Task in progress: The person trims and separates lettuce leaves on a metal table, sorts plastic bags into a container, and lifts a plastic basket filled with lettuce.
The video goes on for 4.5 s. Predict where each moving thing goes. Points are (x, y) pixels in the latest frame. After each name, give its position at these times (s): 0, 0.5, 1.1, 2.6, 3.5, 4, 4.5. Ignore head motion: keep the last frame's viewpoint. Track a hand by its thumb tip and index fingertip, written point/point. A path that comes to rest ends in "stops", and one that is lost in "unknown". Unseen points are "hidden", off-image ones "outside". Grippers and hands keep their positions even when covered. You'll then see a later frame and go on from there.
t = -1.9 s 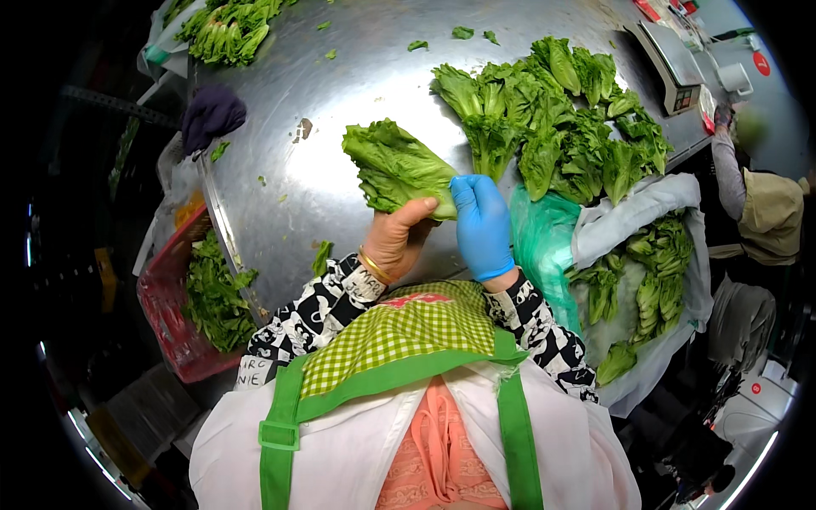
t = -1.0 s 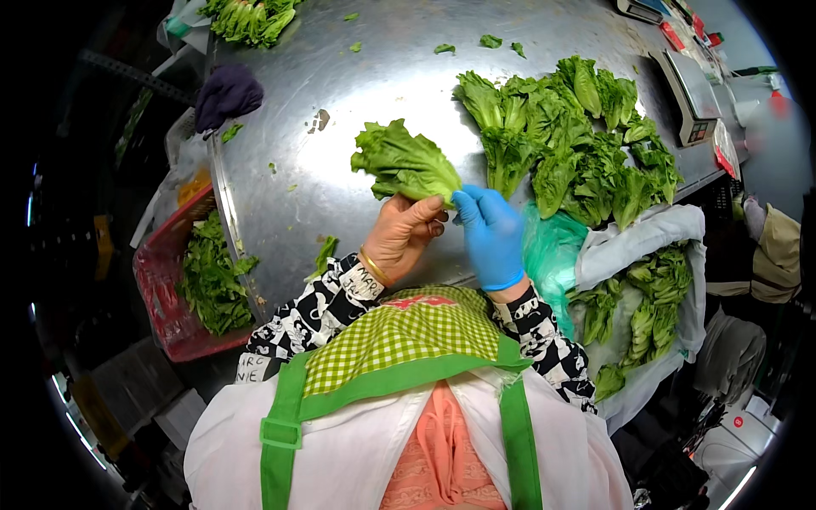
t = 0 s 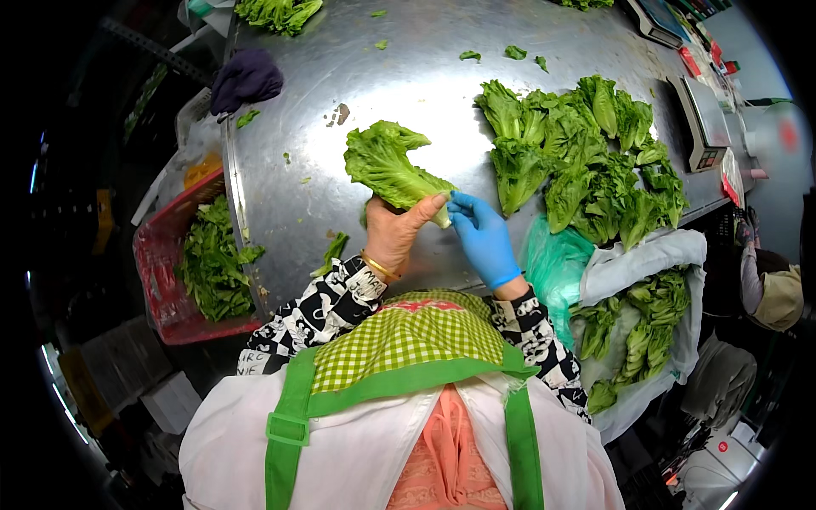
green lettuce head: (395, 171) (434, 216) (367, 200) (402, 169) (377, 171) (391, 166) (387, 163)
broad green lettuce head: (518, 175) (518, 175) (518, 175) (453, 165) (448, 149) stops
left hand: (439, 198)/(428, 183) (439, 235)/(411, 209) (407, 223)/(401, 211) (443, 188)/(444, 175) (411, 175)/(422, 166) (428, 184)/(434, 167) (432, 176)/(427, 161)
right hand: (457, 213)/(453, 197) (465, 217)/(486, 188) (516, 207)/(531, 211) (461, 205)/(472, 198) (467, 190)/(469, 183) (469, 190)/(463, 192) (464, 193)/(471, 195)

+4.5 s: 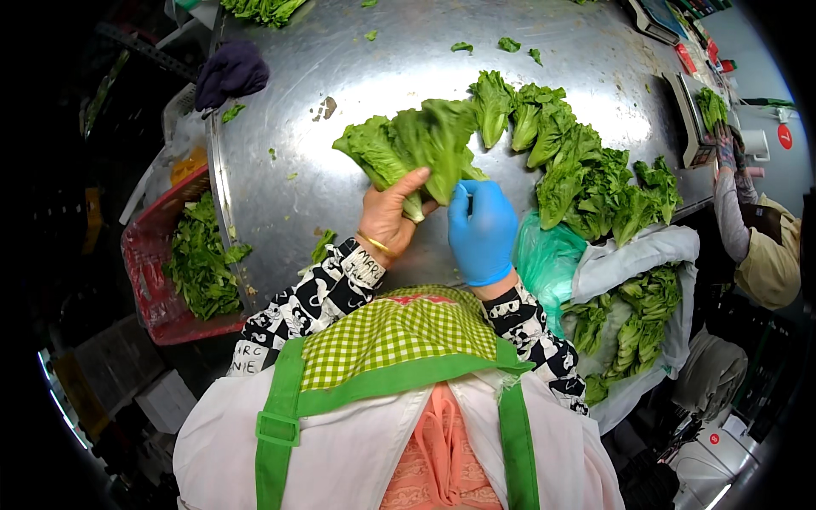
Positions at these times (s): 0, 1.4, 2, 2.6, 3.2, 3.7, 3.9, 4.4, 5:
green lettuce head: (376, 158) (362, 159) (349, 158) (359, 158) (388, 149) (386, 152) (364, 161) (410, 207) (472, 170)
broad green lettuce head: (439, 148) (444, 141) (392, 129) (415, 147) (449, 146) (442, 150) (442, 150) (492, 179) (527, 173)
left hand: (423, 172)/(418, 156) (407, 165)/(404, 160) (392, 157)/(395, 149) (411, 165)/(400, 150) (422, 177)/(417, 155) (428, 190)/(422, 162) (430, 194)/(414, 159) (441, 212)/(440, 184) (457, 204)/(451, 179)
right hand: (455, 190)/(463, 192) (464, 181)/(467, 175) (473, 183)/(480, 182) (474, 169)/(462, 176) (434, 210)/(451, 203) (440, 215)/(449, 215) (457, 221)/(464, 219) (522, 233)/(540, 203) (579, 203)/(580, 201)

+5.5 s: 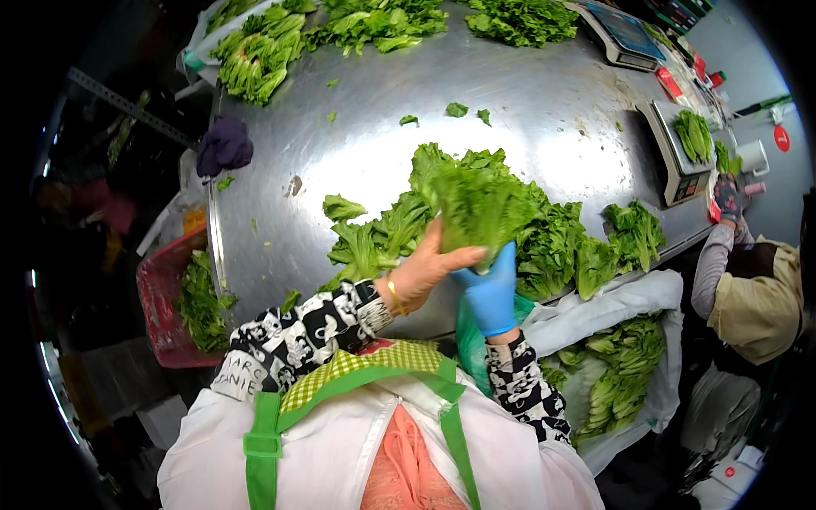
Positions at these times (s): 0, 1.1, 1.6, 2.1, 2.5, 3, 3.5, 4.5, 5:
green lettuce head: (474, 210) (552, 147) (554, 149) (554, 149) hidden hidden hidden hidden hidden
broad green lettuce head: (500, 210) (578, 154) (576, 156) (576, 156) hidden hidden hidden hidden hidden
small green lettuce head: (430, 166) (430, 166) (426, 171) (419, 169) (358, 206) (346, 232) (352, 234) (345, 240) (379, 222)
pile of loose lettuce leaves: (379, 238) (356, 221) (242, 267) (249, 261) stops
left hand: (481, 247)/(466, 209) (392, 268)/(387, 247) (263, 278)/(248, 260) (390, 242)/(383, 243) (360, 219)/(379, 217) (368, 238)/(372, 241) (371, 240)/(376, 235) (356, 236)/(368, 240) (384, 244)/(391, 233)
right hand: (449, 261)/(481, 223) (537, 181)/(555, 157) (419, 212)/(454, 185) (415, 203)/(440, 187) (388, 252)/(397, 225) (416, 225)/(416, 227) (396, 252)/(402, 243) (427, 236)/(423, 237) (413, 251)/(419, 236)

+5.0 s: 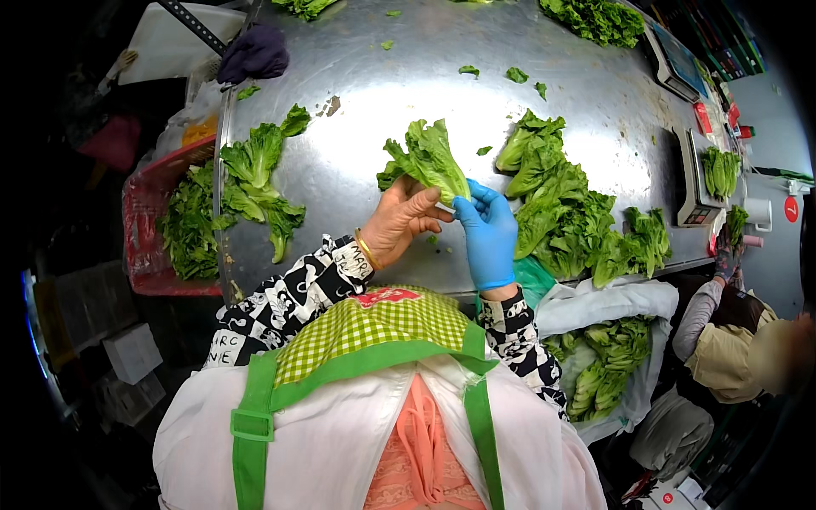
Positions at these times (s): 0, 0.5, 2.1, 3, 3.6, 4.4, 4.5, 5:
small green lettuce head: (431, 162) (429, 178) (399, 174) (399, 169) (391, 164) (361, 169) (365, 169) (380, 174)
green lettuce head: (529, 140) (529, 140) (528, 135) (441, 127) (430, 138) (388, 143) (391, 141) (409, 149)
left hand: (434, 186)/(434, 177) (458, 204)/(446, 181) (426, 191)/(419, 179) (427, 167)/(429, 160) (432, 173)/(430, 158) (400, 158)/(405, 155) (406, 157)/(411, 156) (412, 164)/(423, 158)
right hand: (456, 201)/(462, 187) (466, 211)/(459, 211) (486, 159)/(526, 125) (461, 170)/(490, 121) (450, 183)/(458, 184) (472, 180)/(480, 171) (440, 193)/(463, 170) (453, 188)/(448, 192)

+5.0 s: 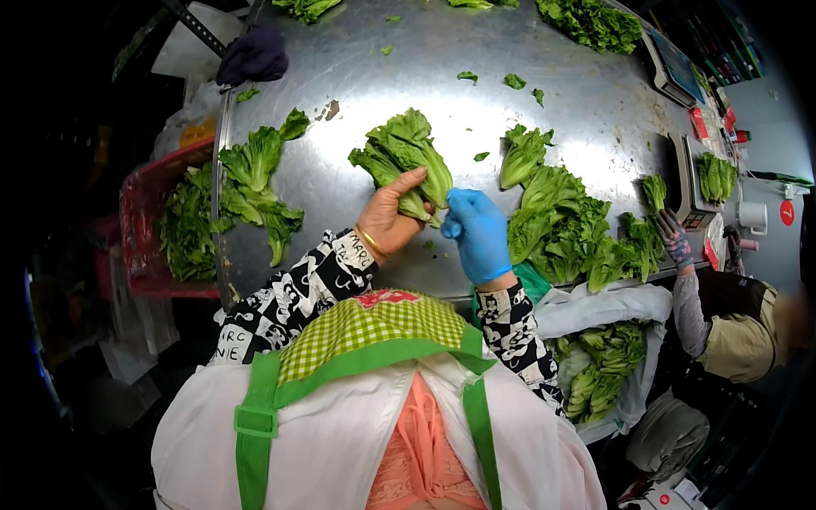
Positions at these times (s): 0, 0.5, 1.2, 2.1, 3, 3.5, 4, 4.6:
small green lettuce head: (386, 177) (378, 172) (383, 169) (383, 201) (425, 228) (407, 176) (613, 131) (607, 184)
green lettuce head: (417, 153) (419, 154) (420, 153) (446, 173) (457, 208) (439, 169) (622, 126) (615, 182)
pile of loose lettuce leaves: (258, 182) (258, 182) (258, 182) (258, 182) (258, 182) (258, 182) (258, 182) (274, 173)
left hand: (418, 168)/(429, 162) (428, 178)/(430, 169) (426, 183)/(428, 173) (413, 199)/(413, 177) (417, 227)/(411, 202) (439, 214)/(437, 192) (467, 232)/(455, 191) (290, 162)/(235, 150)
right hand: (458, 193)/(453, 197) (456, 184)/(455, 194) (455, 189)/(452, 192) (488, 202)/(495, 179) (461, 225)/(472, 190) (427, 248)/(478, 178) (601, 157)/(608, 147) (458, 209)/(483, 160)

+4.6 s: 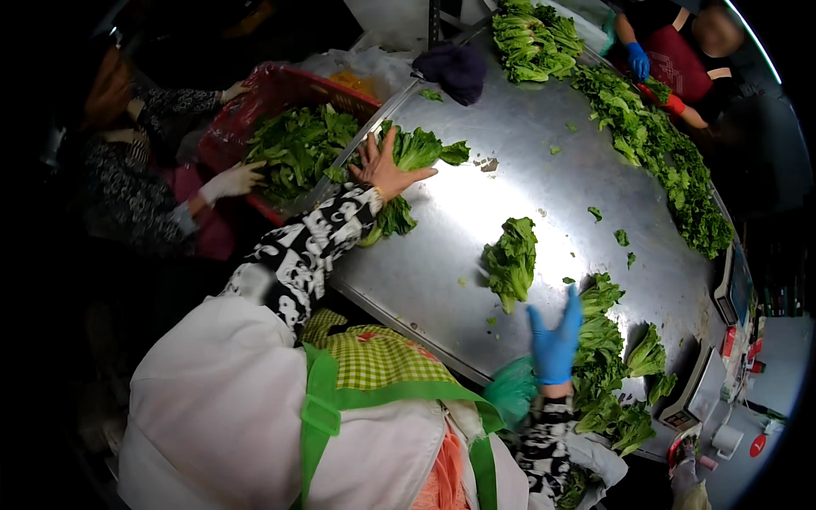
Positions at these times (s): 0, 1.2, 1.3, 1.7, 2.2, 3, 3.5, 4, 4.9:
leafy green lettuce head: (598, 296) (407, 209) (405, 212) (424, 229) (438, 259) (467, 262) (458, 222) (367, 173) hidden
pile of loose lettuce leaves: (405, 172) (268, 147) hidden hidden hidden hidden hidden hidden hidden
white plastic basket: hidden hidden hidden hidden (343, 149) (342, 215) (340, 236) (334, 238) (345, 248)
yellow plastic bag: (354, 82) (354, 82) (354, 82) (354, 82) (354, 82) (354, 82) (354, 82) (354, 82) (296, 293)
translucent white plastic bag: hidden (332, 74) (332, 74) (332, 74) (332, 74) (332, 74) (332, 74) (332, 74) (291, 254)
left hand: (431, 177)/(394, 129) (344, 196)/(353, 186) (320, 197)/(325, 191) (349, 218)/(354, 211) (373, 198)/(365, 187) (333, 290)/(333, 288) (352, 305)/(351, 306) (320, 303)/(318, 302) (302, 335)/(303, 333)
right hand: (533, 309)/(574, 285) (377, 206)/(384, 189) (375, 207)/(379, 191) (393, 221)/(401, 208) (408, 258)/(423, 242) (432, 271)/(435, 274) (437, 232)/(446, 215) (353, 199)/(373, 168) (295, 288)/(298, 276)

